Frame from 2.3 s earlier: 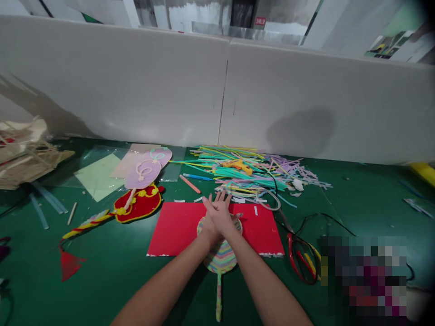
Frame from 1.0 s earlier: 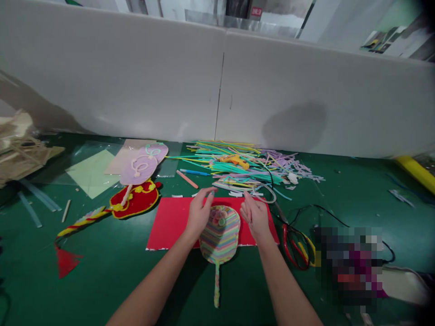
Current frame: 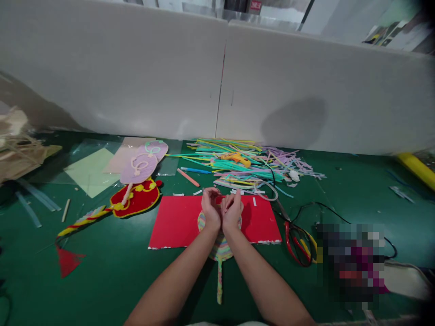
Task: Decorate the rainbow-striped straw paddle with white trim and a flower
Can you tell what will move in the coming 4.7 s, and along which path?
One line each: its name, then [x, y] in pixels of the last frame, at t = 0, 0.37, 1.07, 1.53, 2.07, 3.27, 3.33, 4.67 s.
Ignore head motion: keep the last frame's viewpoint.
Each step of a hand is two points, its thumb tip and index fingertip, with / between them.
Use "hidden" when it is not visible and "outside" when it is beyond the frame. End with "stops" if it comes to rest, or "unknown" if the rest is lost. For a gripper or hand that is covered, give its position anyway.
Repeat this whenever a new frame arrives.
left hand: [205, 190]/[217, 192] [211, 224]/[221, 208] unknown
right hand: [240, 191]/[230, 208] [235, 218]/[225, 208] [235, 235]/[223, 223] [235, 234]/[223, 223] [235, 234]/[223, 222] [235, 234]/[224, 223] [235, 234]/[224, 223] [238, 229]/[227, 218]

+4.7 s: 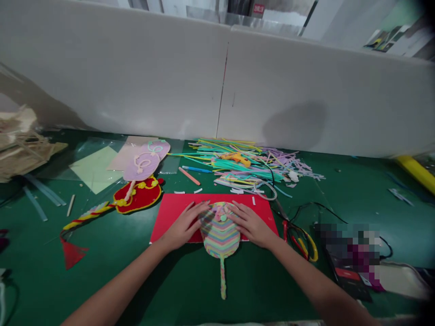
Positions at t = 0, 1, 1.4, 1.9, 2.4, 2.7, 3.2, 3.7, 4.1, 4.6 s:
rainbow-striped paddle fan: [221, 235] [221, 235] [221, 235] [221, 235] [223, 232] [225, 219] [255, 221] [249, 219] [247, 216] [223, 200]
left hand: [203, 222]/[212, 207] [237, 203]/[234, 188] [237, 203]/[236, 189] [194, 198]/[197, 196] [200, 213]/[201, 206] [208, 214]/[209, 207] [235, 243]/[243, 240] [227, 250]/[233, 258] [249, 262]/[246, 259] [224, 235]/[226, 239]
right hand: [237, 226]/[226, 215] [260, 227]/[253, 214] [248, 230]/[240, 218] [249, 218]/[246, 215] [240, 220]/[240, 218] [246, 213]/[245, 209] [223, 204]/[218, 202] [222, 204]/[218, 212] [220, 196]/[211, 200] [252, 195]/[242, 197]

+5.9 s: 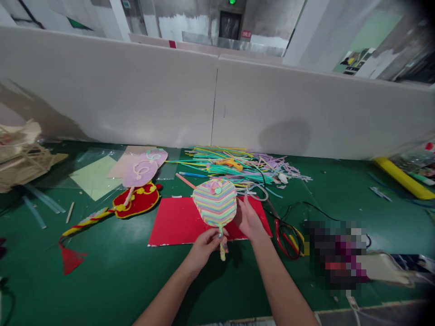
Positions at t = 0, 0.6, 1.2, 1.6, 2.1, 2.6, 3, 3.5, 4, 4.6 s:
rainbow-striped paddle fan: [216, 205] [222, 200] [210, 188] [215, 192] [223, 199] [225, 200] [228, 200] [229, 198] [224, 208] [218, 217]
left hand: [224, 235]/[227, 237] [219, 231]/[225, 228] [206, 218]/[207, 225] [210, 221]/[214, 227] [216, 225]/[220, 231] [218, 225]/[219, 233] [219, 223]/[219, 233] [222, 222]/[222, 232] [221, 232]/[220, 228] [210, 236]/[210, 232]
right hand: [243, 195]/[230, 194] [237, 202]/[238, 191] [249, 198]/[247, 189] [244, 200]/[241, 194] [249, 197]/[236, 196] [233, 205]/[238, 187] [236, 203]/[242, 186] [236, 204]/[242, 187] [234, 214]/[238, 193] [229, 219]/[230, 200]

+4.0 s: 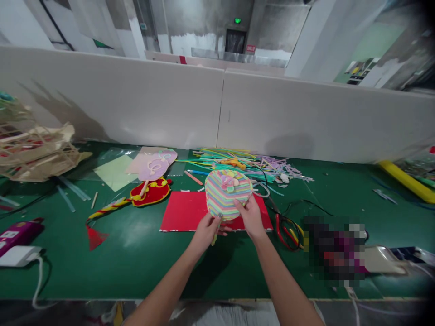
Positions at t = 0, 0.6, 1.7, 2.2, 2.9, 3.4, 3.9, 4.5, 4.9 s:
rainbow-striped paddle fan: [228, 197] [222, 202] [218, 184] [214, 183] [212, 181] [225, 187] [215, 203] [217, 199] [218, 193]
left hand: [224, 214]/[224, 215] [215, 217]/[215, 217] [215, 189]/[213, 185] [212, 181]/[210, 176] [211, 179]/[211, 175] [216, 184]/[220, 181] [187, 161]/[207, 164] [193, 162]/[211, 169] [209, 181]/[211, 177]
right hand: [236, 200]/[241, 184] [232, 204]/[233, 190] [225, 198]/[224, 193] [225, 199]/[219, 201] [219, 203]/[218, 205] [228, 197]/[228, 207] [225, 207]/[229, 214] [225, 204]/[227, 211] [224, 201]/[225, 208]

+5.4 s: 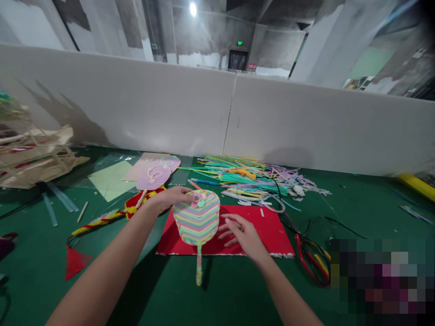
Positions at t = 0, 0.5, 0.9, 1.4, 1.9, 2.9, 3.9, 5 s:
orange hot glue gun: [242, 173] [242, 173] [242, 173] [242, 173] [242, 173] [249, 167] [283, 179] [283, 179]
light purple pipe cleaner: hidden hidden hidden hidden hidden hidden [242, 186] [222, 180]
left hand: [201, 199]/[203, 199] [208, 211]/[206, 195] [218, 234]/[215, 212] [203, 230]/[215, 216] [219, 236]/[220, 223] [217, 234]/[220, 224] [203, 236]/[218, 223] [213, 173]/[219, 175]
right hand: [228, 219]/[222, 217] [236, 222]/[236, 209] [237, 214]/[233, 207] [240, 194]/[240, 193] [241, 194]/[238, 192] [258, 171]/[259, 173] [250, 182]/[249, 182] [233, 186]/[231, 187]

